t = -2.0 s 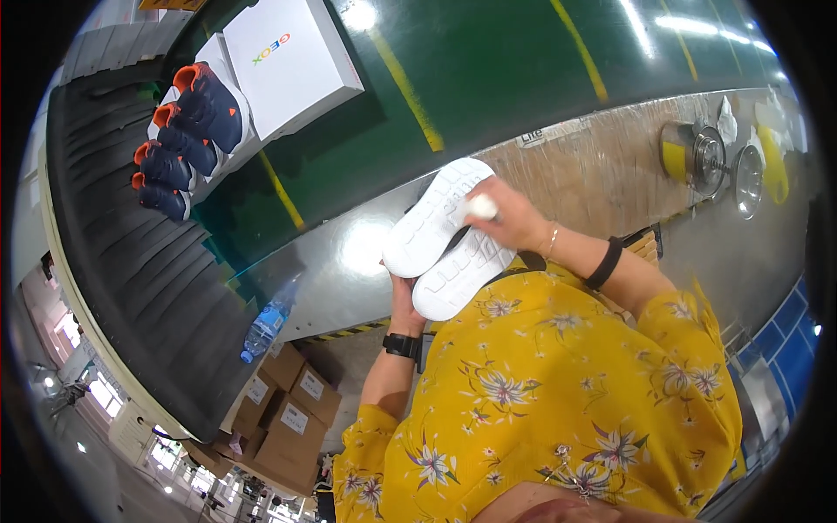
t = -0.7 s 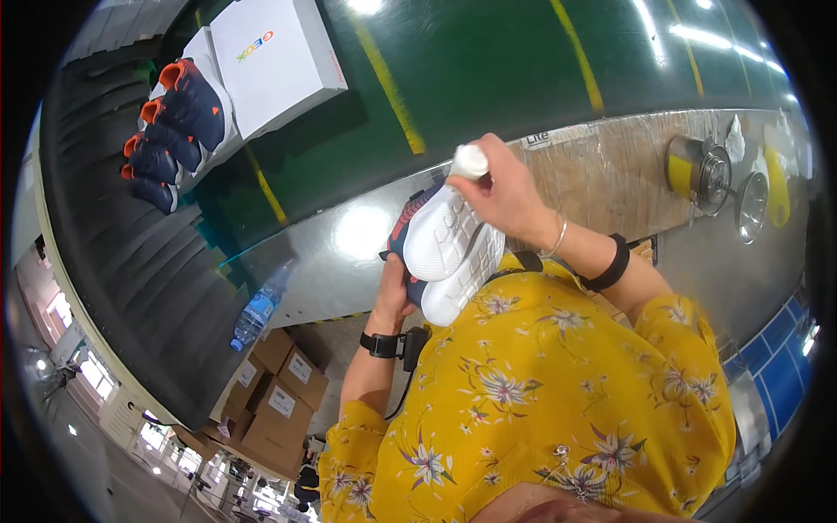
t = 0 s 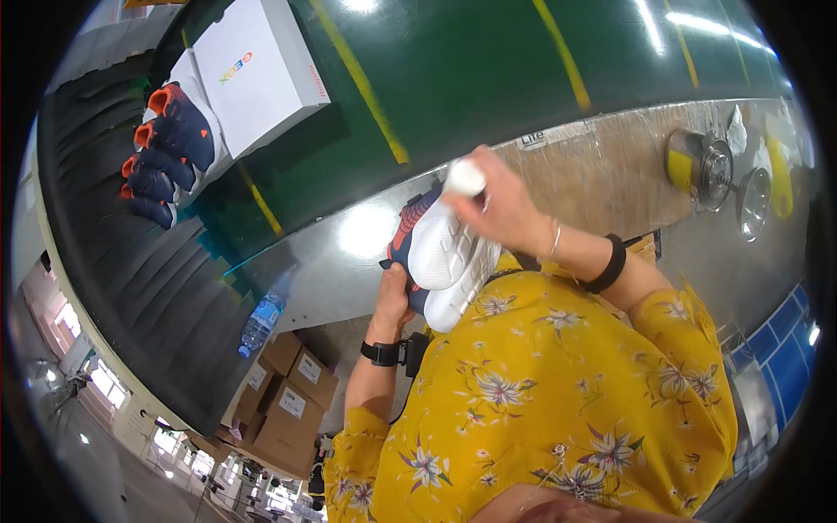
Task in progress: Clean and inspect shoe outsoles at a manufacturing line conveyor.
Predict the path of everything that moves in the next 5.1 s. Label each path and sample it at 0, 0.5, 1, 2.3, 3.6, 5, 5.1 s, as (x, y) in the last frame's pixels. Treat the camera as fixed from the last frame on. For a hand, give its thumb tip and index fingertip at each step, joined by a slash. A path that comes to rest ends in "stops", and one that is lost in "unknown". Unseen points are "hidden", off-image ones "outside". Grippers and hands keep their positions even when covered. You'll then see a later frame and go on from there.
pair of navy sneakers with white soles: (443, 252) (461, 234) (361, 158) (202, 105) stops
small white cleaning cloth: (464, 179) (501, 154) (542, 141) (540, 116) (618, 170) (653, 164) (670, 168)
left hand: (392, 262)/(420, 237) (412, 243)/(437, 232) (284, 215)/(322, 167) (410, 232)/(370, 220) (409, 230)/(362, 221) (401, 221)/(357, 213) (400, 222)/(355, 215)
right hand: (445, 216)/(454, 187) (484, 163)/(494, 145) (538, 135)/(537, 134) (539, 110)/(537, 112) (619, 166)/(619, 166) (646, 167)/(651, 163) (663, 169)/(673, 166)

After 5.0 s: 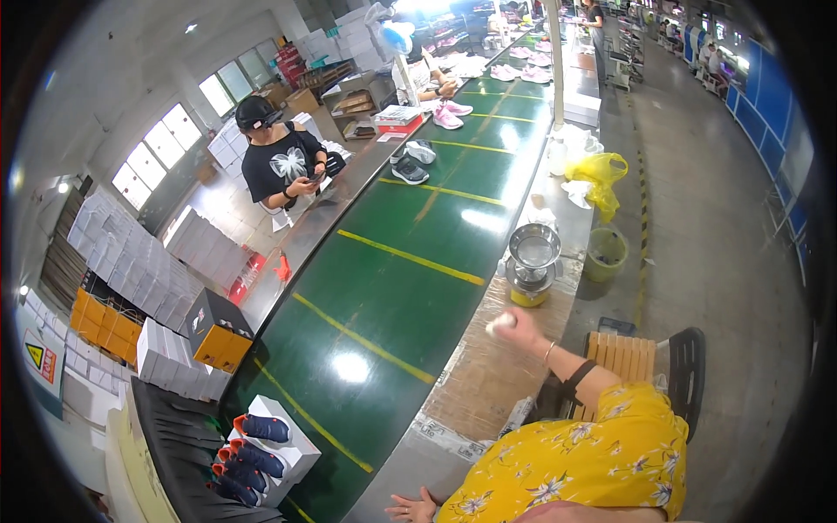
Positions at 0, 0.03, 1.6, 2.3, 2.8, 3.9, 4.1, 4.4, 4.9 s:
small white cleaning cloth: (501, 323) (501, 314) hidden outside hidden hidden hidden hidden hidden
left hand: (426, 487)/(393, 496) (426, 488)/(393, 498) (432, 484)/(405, 490) outside unknown

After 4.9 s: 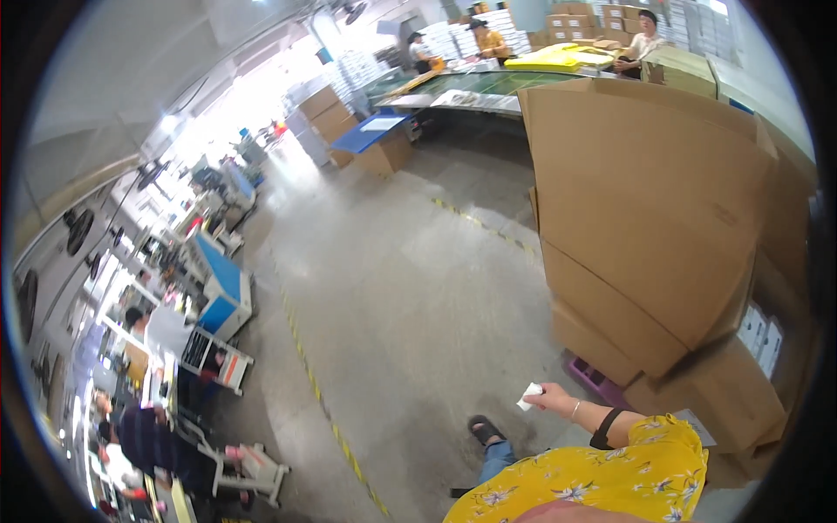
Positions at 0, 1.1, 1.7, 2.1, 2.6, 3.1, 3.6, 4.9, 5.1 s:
small white cleaning cloth: (530, 396) (495, 171) (505, 106) (523, 96) (547, 99) (564, 104) (565, 102) (548, 105) (536, 111)
black and green strip curtain: hidden (615, 74) (615, 74) (615, 74) (615, 74) (689, 118) (703, 124) (664, 101) (664, 101)
left hand: (408, 496)/(409, 495) (405, 220)/(402, 221) (500, 111)/(506, 110) (520, 99)/(525, 100) (546, 98)/(549, 101) (563, 103)/(565, 105) (565, 100)/(565, 104) (546, 103)/(550, 107) (534, 111)/(536, 115)
right hand: (524, 397)/(528, 398) (492, 169)/(494, 172) (507, 101)/(506, 104) (526, 92)/(522, 96) (594, 110)/(599, 109) (688, 106)/(693, 109) (696, 120)/(701, 122) (541, 100)/(547, 105) (526, 106)/(535, 110)

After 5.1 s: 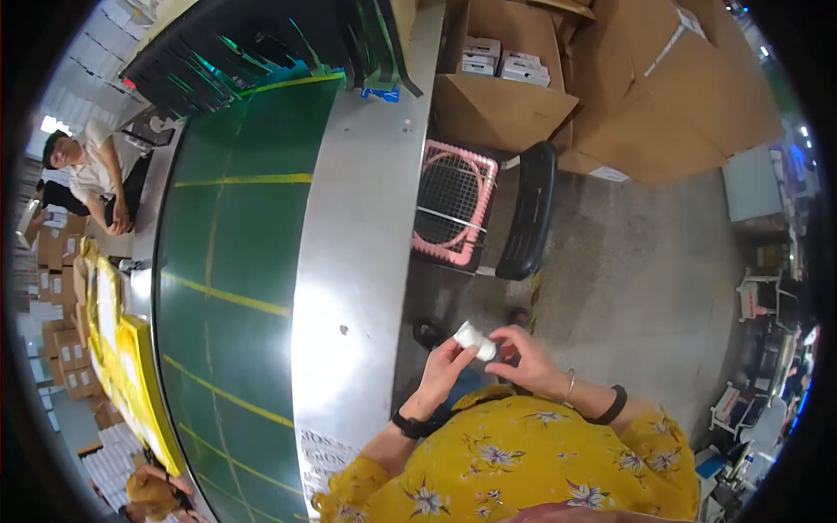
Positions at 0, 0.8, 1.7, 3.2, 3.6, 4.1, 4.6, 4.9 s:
small white cleaning cloth: (475, 341) (715, 305) (750, 193) (680, 44) (645, 1) outside outside outside
left hand: (474, 348)/(476, 338) (715, 300)/(714, 312) (655, 245)/(653, 246) (633, 23)/(633, 26) (622, 2)/(622, 5) outside outside outside
right hand: (490, 370)/(493, 337) (715, 316)/(723, 303) (753, 193)/(749, 192) (679, 41)/(680, 43) outside/(646, 2) outside outside outside

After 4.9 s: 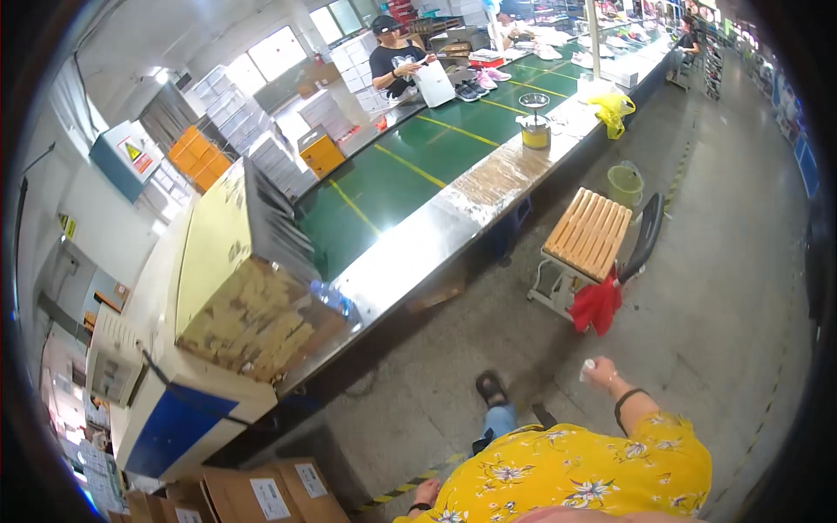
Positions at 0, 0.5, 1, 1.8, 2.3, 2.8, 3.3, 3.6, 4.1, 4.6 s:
small white cleaning cloth: (587, 370) (536, 258) (532, 96) stops
left hand: (443, 474)/(445, 477) (404, 308)/(403, 305) (417, 279)/(393, 273) (404, 286)/(392, 282) (386, 281)/(371, 291) (381, 255)/(375, 267) stops
right hand: (585, 373)/(592, 368) (535, 258)/(540, 257) (532, 100)/(540, 97) (495, 176)/(497, 177) (513, 176)/(516, 180) (518, 177)/(521, 181) (520, 179)/(523, 183) stops

